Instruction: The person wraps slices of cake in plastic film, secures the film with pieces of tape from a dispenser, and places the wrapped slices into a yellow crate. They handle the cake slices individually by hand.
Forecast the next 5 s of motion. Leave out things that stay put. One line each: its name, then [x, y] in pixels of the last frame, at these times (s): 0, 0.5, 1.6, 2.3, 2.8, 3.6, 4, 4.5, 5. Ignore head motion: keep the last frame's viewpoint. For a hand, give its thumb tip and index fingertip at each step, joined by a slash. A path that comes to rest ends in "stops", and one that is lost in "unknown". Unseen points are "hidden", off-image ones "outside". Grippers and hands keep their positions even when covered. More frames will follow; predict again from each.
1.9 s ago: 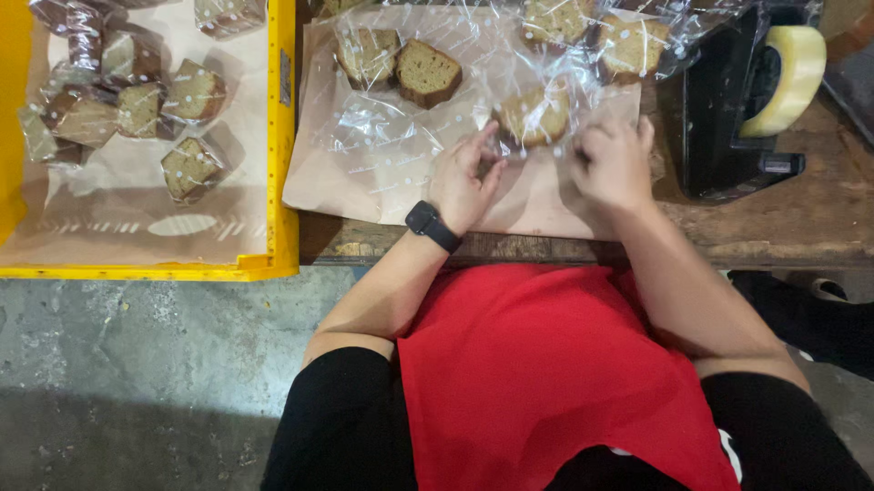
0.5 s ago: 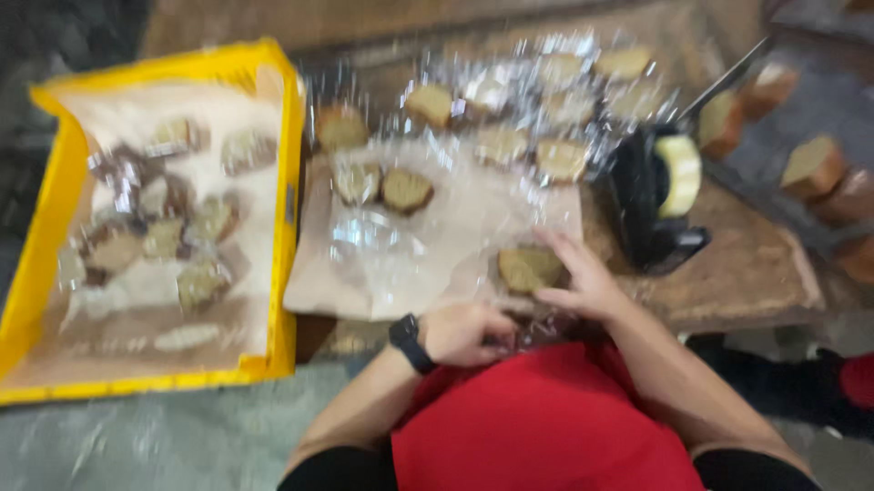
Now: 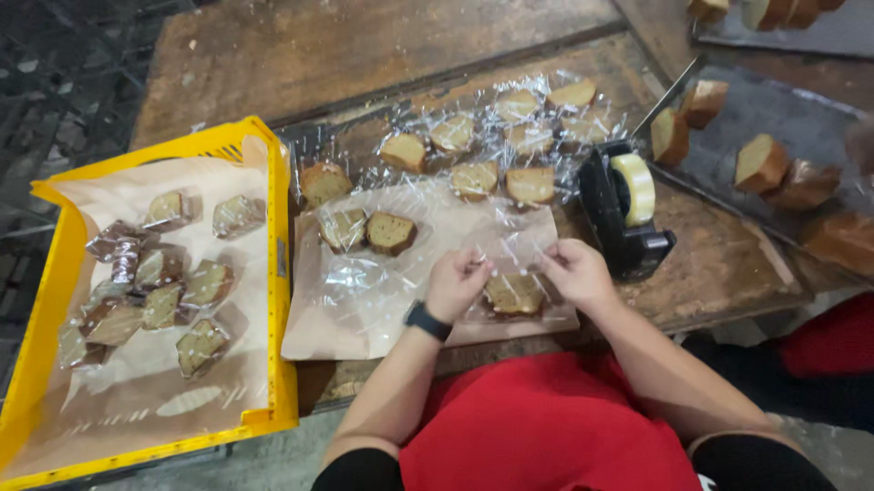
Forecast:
clear printed plastic film: [515, 270] [517, 269] [512, 280] [513, 280] [534, 290] [512, 298] [528, 262] [527, 269] [511, 293]
left hand: [494, 274]/[486, 276] [491, 271]/[488, 266] [435, 394]/[370, 302] [473, 380]/[434, 330] [529, 317]/[530, 228] [329, 315]/[334, 243] [425, 315]/[465, 251] [433, 361]/[476, 294] [420, 391]/[321, 310]
right hand: [536, 266]/[542, 266] [536, 269]/[537, 269] [532, 270]/[539, 271] [535, 270]/[543, 271] [534, 270]/[534, 265] [534, 288]/[538, 290] [531, 282]/[525, 283] [544, 270]/[530, 272] [534, 287]/[533, 286]

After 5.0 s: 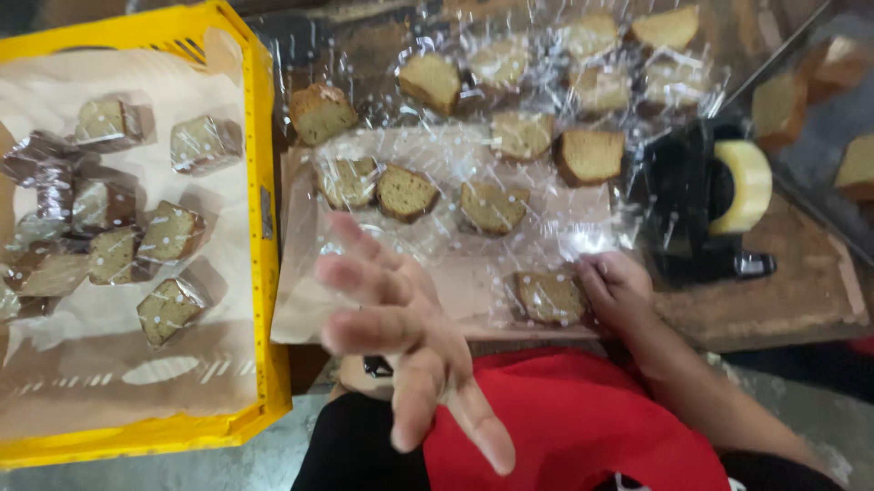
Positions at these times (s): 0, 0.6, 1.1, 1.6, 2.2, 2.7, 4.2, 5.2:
clear printed plastic film: [552, 270] [551, 268] [549, 268] [551, 271] [555, 268] [554, 266] [549, 261] [554, 221]
left hand: [500, 478]/[394, 441] outside/[652, 427] [566, 464]/[662, 393] [555, 471]/[658, 383] [536, 462]/[622, 410] [302, 369]/[420, 371] [290, 266]/[253, 142] [466, 318]/[472, 268]

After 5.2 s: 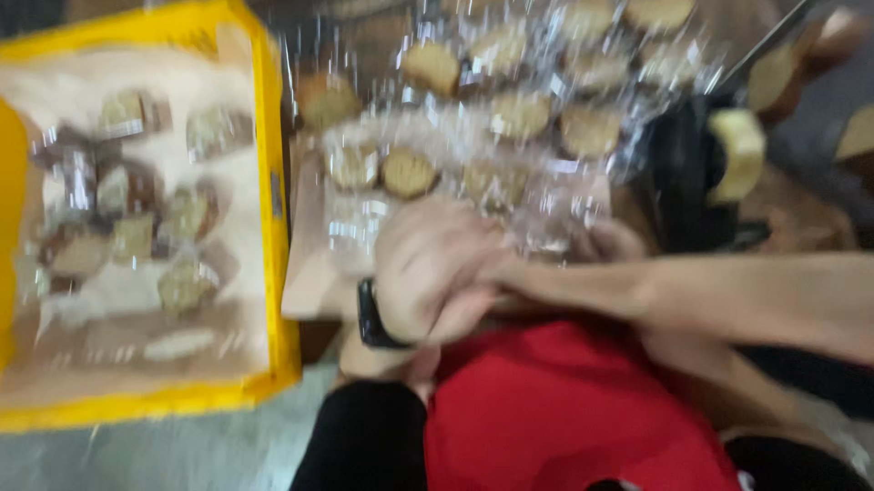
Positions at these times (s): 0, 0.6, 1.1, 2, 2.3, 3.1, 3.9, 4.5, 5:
cake slice: [554, 283] [554, 283] [580, 303] [587, 314] [594, 316] [599, 315] [614, 317] [569, 303] [597, 302]
clear printed plastic film: [560, 218] [548, 254] [568, 274] [586, 273] [590, 272] [607, 306] [609, 311] [566, 298] [598, 288]
left hand: [475, 285]/[481, 240] [511, 290]/[500, 239] [573, 326]/[575, 280] [575, 337]/[582, 296] [576, 332]/[591, 303] [592, 337]/[595, 294] [578, 337]/[580, 299] [537, 285]/[534, 245] [591, 305]/[593, 274]
right hand: [583, 259]/[582, 253] [559, 237]/[565, 223] [585, 264]/[580, 247] [583, 226]/[595, 220] [590, 224]/[604, 219] [620, 272]/[639, 257] [615, 319]/[621, 282] [582, 299]/[579, 260] [591, 253]/[602, 222]

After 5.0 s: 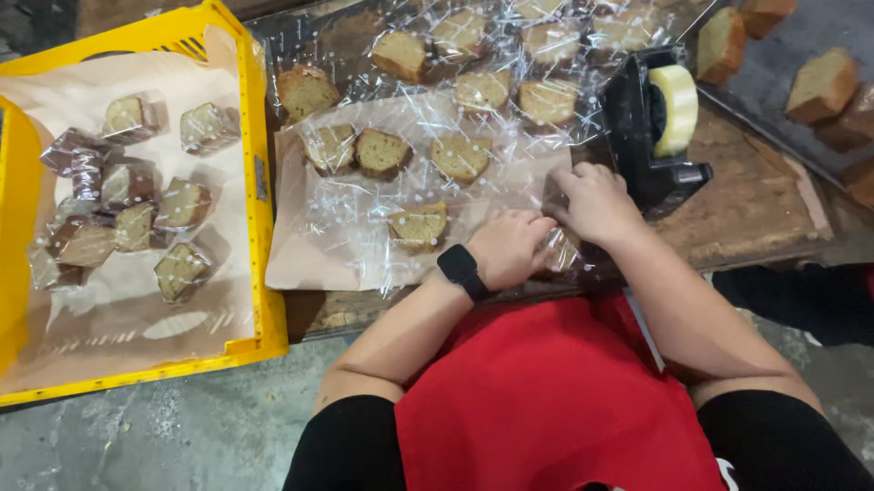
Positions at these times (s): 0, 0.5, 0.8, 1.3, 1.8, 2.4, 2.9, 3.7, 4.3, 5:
cake slice: [556, 251] [563, 261] [548, 270] [534, 260] [525, 242] [528, 235] [538, 234] [549, 232] [549, 240] [557, 245]
clear printed plastic film: [557, 239] [562, 241] [549, 261] [532, 251] [527, 236] [526, 267] [553, 241] [547, 200] [541, 220] [551, 214]
left hand: [549, 253]/[551, 226] [550, 278]/[557, 236] [522, 258]/[498, 239] [501, 247]/[490, 214] [482, 259]/[473, 197] [497, 333]/[504, 332] [523, 223]/[527, 218] [554, 235]/[551, 198] [556, 257]/[545, 215] [550, 269]/[554, 223]
right hand: [549, 208]/[557, 178] [548, 201]/[552, 189] [571, 242]/[584, 227] [571, 249]/[572, 224] [592, 264]/[587, 225] [527, 266]/[532, 207] [612, 209]/[570, 195] [556, 204]/[564, 203] [550, 192]/[545, 159] [546, 179]/[551, 173]

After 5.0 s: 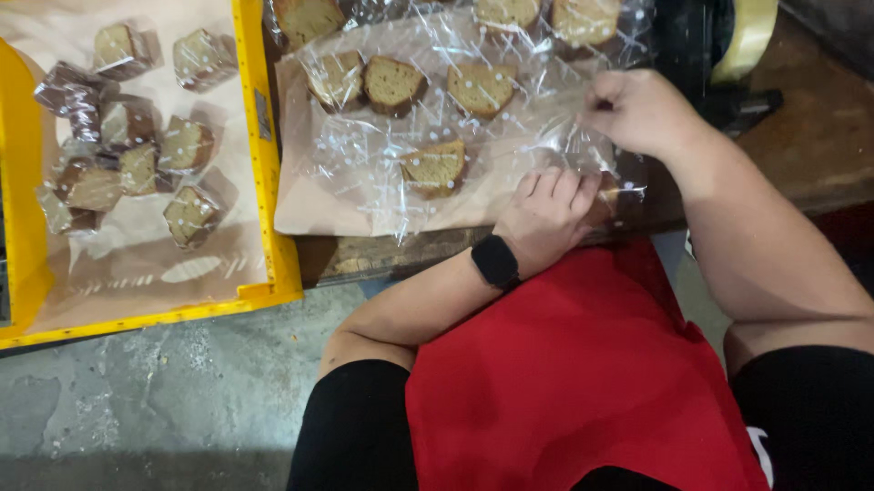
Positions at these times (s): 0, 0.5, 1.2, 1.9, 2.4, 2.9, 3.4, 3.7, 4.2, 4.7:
cake slice: [595, 200] [595, 207] [574, 163] [561, 163] [564, 159] [573, 161] [568, 155] [567, 153] [562, 152] [558, 155]
clear printed plastic film: [590, 164] [599, 175] [577, 155] [563, 158] [565, 154] [577, 155] [572, 148] [571, 143] [564, 146] [558, 151]
left hand: [586, 228]/[594, 176] [584, 231]/[602, 191] [561, 161]/[558, 130] [514, 179]/[515, 166] [527, 205]/[540, 183] [531, 211]/[539, 199] [529, 206]/[557, 185] [532, 210]/[554, 189] [545, 155]/[535, 122] [554, 188]/[529, 153]
right hand: [586, 123]/[592, 114] [589, 116]/[597, 104] [594, 142]/[597, 135] [598, 176]/[592, 153] [591, 183]/[577, 156] [778, 72]/[773, 75] [783, 126]/[778, 132] [569, 149]/[572, 156] [584, 180]/[588, 183] [578, 174]/[600, 152]

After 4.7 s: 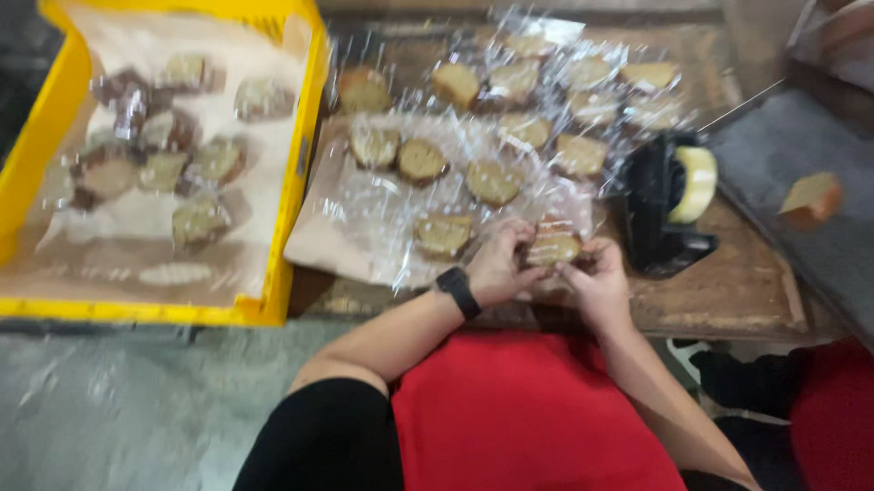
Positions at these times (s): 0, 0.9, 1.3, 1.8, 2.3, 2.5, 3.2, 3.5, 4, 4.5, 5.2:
left hand: [547, 272]/[531, 240] [551, 266]/[546, 255] [541, 259]/[551, 247] [545, 274]/[559, 260] [557, 268]/[568, 257] [553, 268]/[570, 254] [552, 264]/[559, 239] [550, 255]/[550, 236] [545, 253]/[549, 236] [553, 255]/[558, 233] [558, 266]/[554, 214]
right hand: [564, 266]/[583, 252] [561, 270]/[566, 261] [560, 264]/[564, 247] [701, 239]/[696, 235] [715, 240]/[715, 245] [650, 255]/[644, 262] [556, 261]/[565, 263] [553, 262]/[575, 249] [570, 275]/[563, 268] [560, 260]/[552, 260] [565, 272]/[573, 234]

